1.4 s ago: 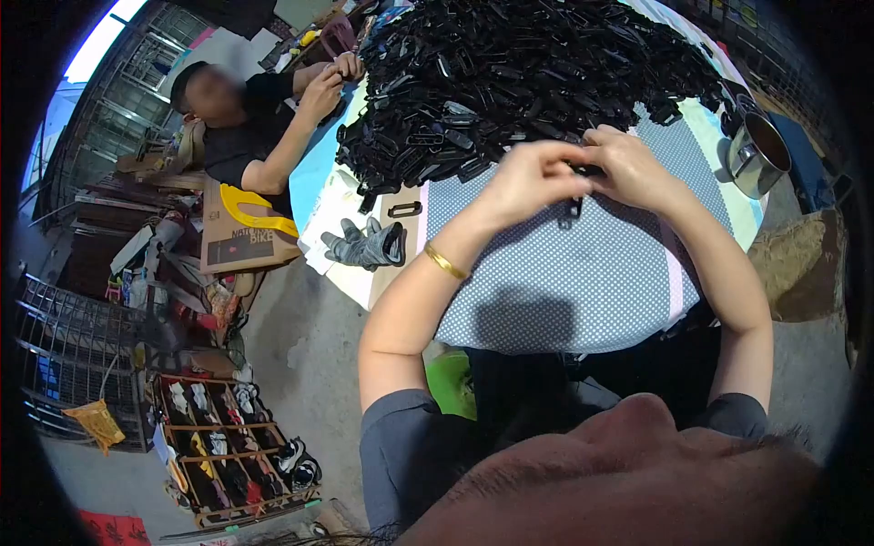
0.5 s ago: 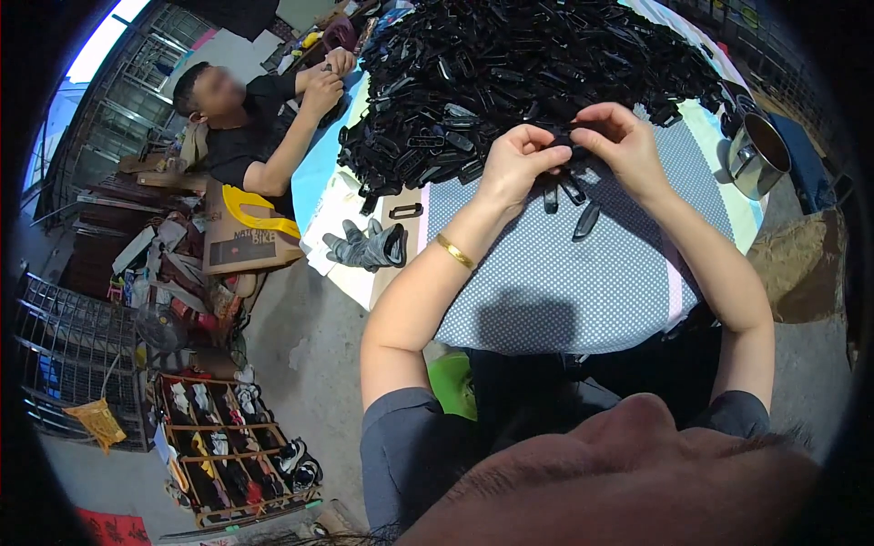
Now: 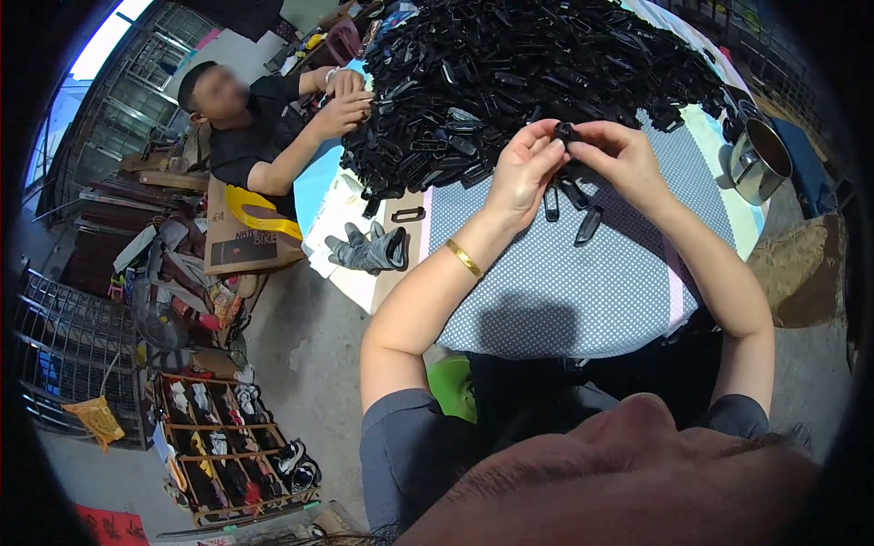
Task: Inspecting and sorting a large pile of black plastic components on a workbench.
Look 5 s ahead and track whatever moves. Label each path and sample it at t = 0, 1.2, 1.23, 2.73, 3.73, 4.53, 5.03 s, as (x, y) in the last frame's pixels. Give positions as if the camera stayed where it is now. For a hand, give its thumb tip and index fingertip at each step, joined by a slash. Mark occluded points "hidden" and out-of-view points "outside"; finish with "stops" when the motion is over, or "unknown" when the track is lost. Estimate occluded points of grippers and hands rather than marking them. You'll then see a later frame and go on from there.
black plastic clip: (565, 134) (595, 237) (618, 242) stops
black plastic clip: hidden hidden hidden (574, 141) (561, 151) (594, 264) (594, 264)
left hand: (556, 143)/(556, 124) (587, 201)/(589, 191) (581, 195)/(580, 188) (569, 162)/(570, 139) (555, 141)/(566, 128) (555, 176)/(552, 157) (556, 147)/(554, 143)
right hand: (575, 149)/(572, 131) (583, 200)/(585, 180) (585, 199)/(587, 180) (589, 124)/(579, 120) (568, 179)/(563, 160) (600, 169)/(587, 142) (577, 152)/(565, 136)

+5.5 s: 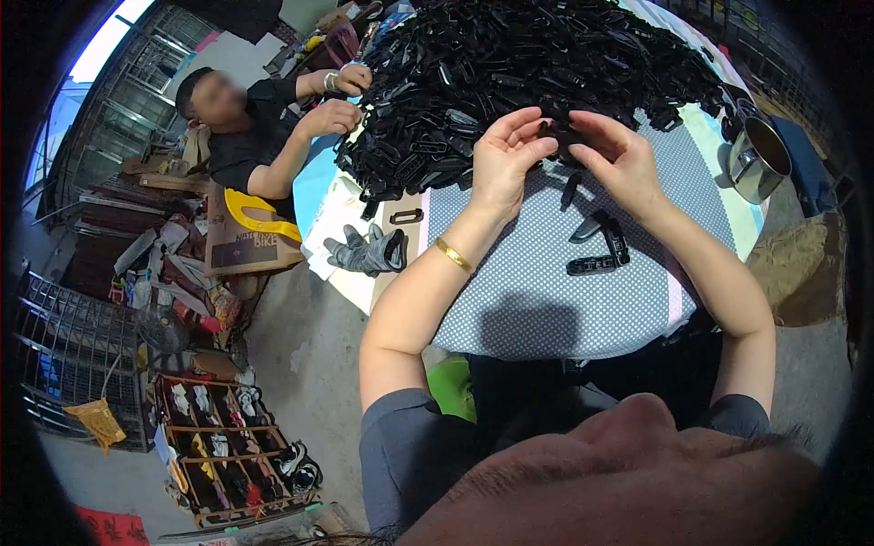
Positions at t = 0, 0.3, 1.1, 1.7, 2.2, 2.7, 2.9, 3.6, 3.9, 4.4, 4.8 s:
black plastic clip: (557, 132) (561, 135) (571, 153) (548, 224) stops
black plastic clip: hidden hidden hidden (528, 159) (565, 149) (566, 141) (565, 148) (572, 236) stops
left hand: (549, 143)/(533, 109) (556, 150)/(542, 113) (555, 147)/(568, 131) (537, 173)/(528, 156) (562, 165)/(556, 144) (555, 145)/(554, 122) (551, 141)/(560, 123) (589, 204)/(591, 193) (579, 179)/(576, 157) (570, 161)/(563, 134) (561, 146)/(562, 132)
right hand: (575, 150)/(570, 117) (574, 154)/(569, 125) (564, 174)/(567, 165) (586, 206)/(579, 189) (575, 162)/(564, 140) (571, 156)/(570, 127) (562, 172)/(560, 153) (619, 139)/(617, 131) (594, 162)/(598, 148) (596, 131)/(584, 119) (581, 143)/(571, 135)

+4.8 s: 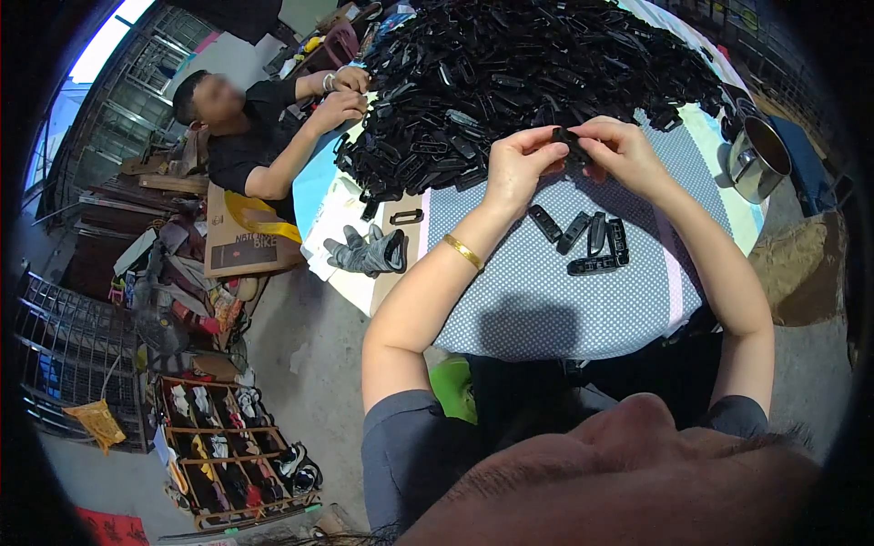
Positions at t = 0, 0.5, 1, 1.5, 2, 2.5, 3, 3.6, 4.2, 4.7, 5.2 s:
black plastic clip: (568, 143) (567, 145) (602, 209) stops
black plastic clip: hidden hidden hidden hidden hidden (559, 141) (562, 140) (566, 140) (605, 244) stops
left hand: (559, 146)/(560, 132) (553, 139)/(563, 127) (578, 186)/(581, 175) (543, 159)/(554, 141) (551, 155)/(563, 134) (551, 146)/(551, 124) (555, 140)/(558, 124) (549, 129)/(563, 118) (572, 179)/(580, 161) (563, 166)/(560, 148) (547, 130)/(551, 116)
right hand: (579, 143)/(569, 135) (566, 163)/(566, 157) (644, 161)/(637, 142) (619, 142)/(605, 131) (589, 141)/(582, 138) (581, 139)/(569, 135) (579, 143)/(574, 132) (565, 163)/(564, 150) (601, 148)/(616, 143) (598, 126)/(591, 119) (578, 133)/(567, 135)

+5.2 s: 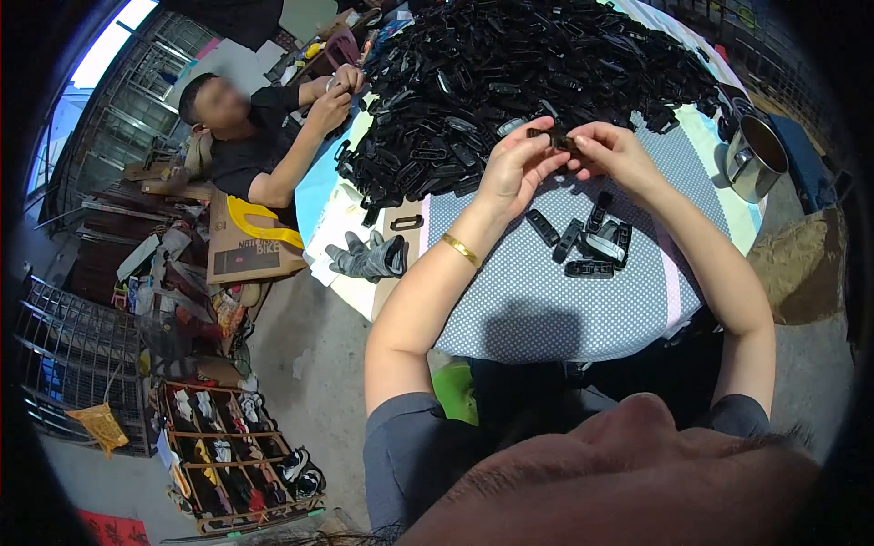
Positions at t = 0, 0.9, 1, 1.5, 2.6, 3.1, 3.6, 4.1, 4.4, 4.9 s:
black plastic clip: (552, 139) (561, 142) (564, 144) (578, 215) (578, 215) (578, 215) (578, 215) (578, 215) (578, 215) hidden
black plastic clip: hidden hidden hidden hidden (538, 135) (541, 130) (560, 137) (564, 139) (556, 145) (574, 232)
left hand: (544, 135)/(548, 121) (545, 135)/(555, 121) (548, 137)/(560, 125) (566, 176)/(573, 162) (532, 140)/(523, 120) (522, 126)/(525, 113) (550, 144)/(553, 122) (543, 132)/(554, 119) (542, 135)/(550, 126) (519, 157)/(519, 147)
right hand: (574, 137)/(564, 139) (563, 161)/(561, 158) (564, 165)/(565, 160) (594, 157)/(599, 150) (555, 150)/(544, 137) (581, 145)/(570, 122) (570, 136)/(558, 128) (558, 157)/(556, 148) (560, 169)/(553, 154) (575, 179)/(563, 155)

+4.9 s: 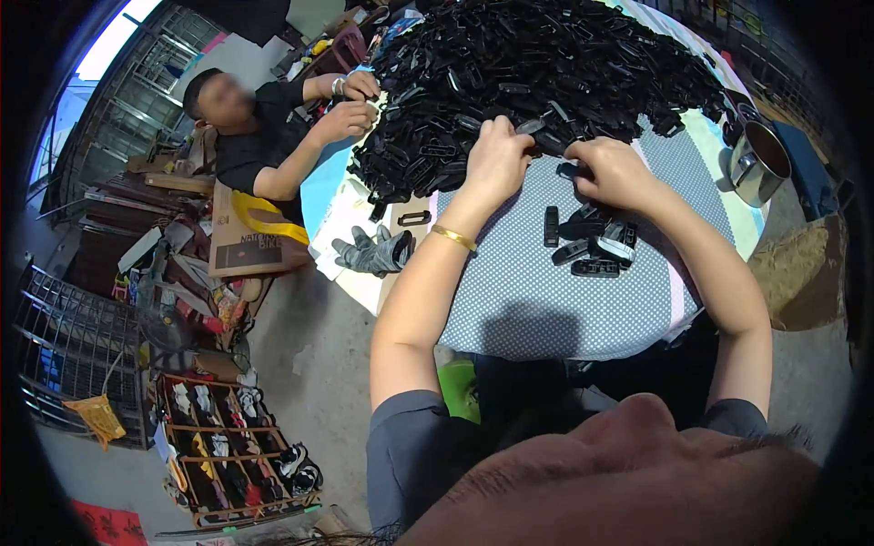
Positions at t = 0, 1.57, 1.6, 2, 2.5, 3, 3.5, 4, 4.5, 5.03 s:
black plastic clip: (529, 128) (570, 139) (570, 139) (575, 145) (574, 150) (602, 215) stops
left hand: (528, 157)/(528, 147) (566, 153)/(566, 132) (566, 153)/(565, 131) (568, 146)/(565, 124) (564, 139)/(573, 126) (556, 155)/(563, 141) (568, 159)/(567, 140) (547, 139)/(552, 124) (570, 171)/(567, 139) (553, 146)/(558, 136)
right hand: (583, 180)/(572, 156) (586, 156)/(585, 134) (585, 157)/(585, 135) (577, 165)/(584, 145) (574, 173)/(577, 156) (592, 146)/(592, 128) (605, 140)/(608, 128) (590, 147)/(602, 141) (591, 153)/(597, 139) (575, 162)/(570, 140)

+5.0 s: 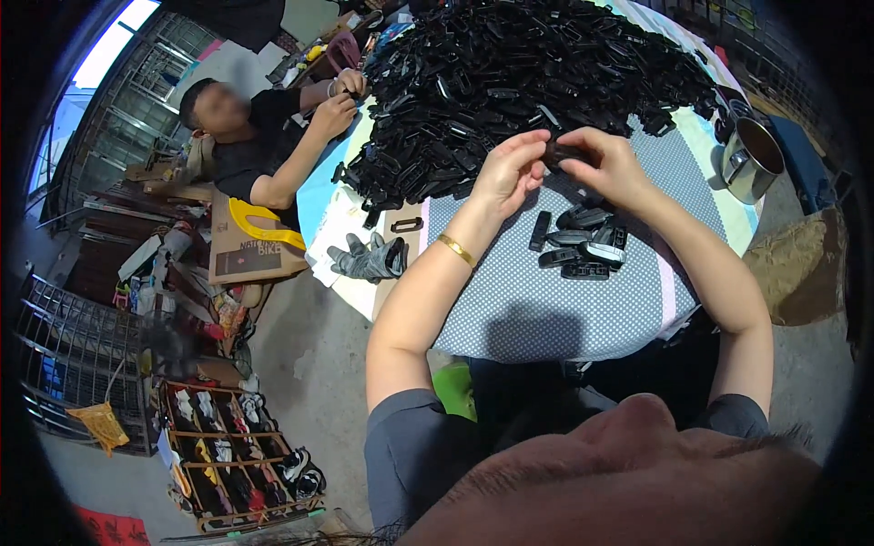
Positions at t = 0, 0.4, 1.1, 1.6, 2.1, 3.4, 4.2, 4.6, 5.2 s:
black plastic clip: (557, 153) (559, 140) (559, 140) (563, 142) (568, 158) (597, 219) (597, 219) (597, 219) hidden
black plastic clip: hidden hidden hidden hidden hidden (562, 152) (566, 150) (572, 189) (571, 209)
left hand: (541, 149)/(546, 138) (553, 149)/(557, 136) (550, 148)/(550, 129) (548, 141)/(551, 124) (558, 153)/(564, 137) (558, 154)/(554, 135) (546, 142)/(555, 131) (565, 168)/(572, 157) (563, 181)/(563, 159)
right hand: (563, 164)/(558, 143) (570, 153)/(564, 134) (569, 158)/(565, 132) (564, 158)/(564, 140) (573, 172)/(572, 152) (589, 127)/(578, 117) (565, 167)/(565, 156) (592, 157)/(591, 136) (604, 157)/(593, 134)

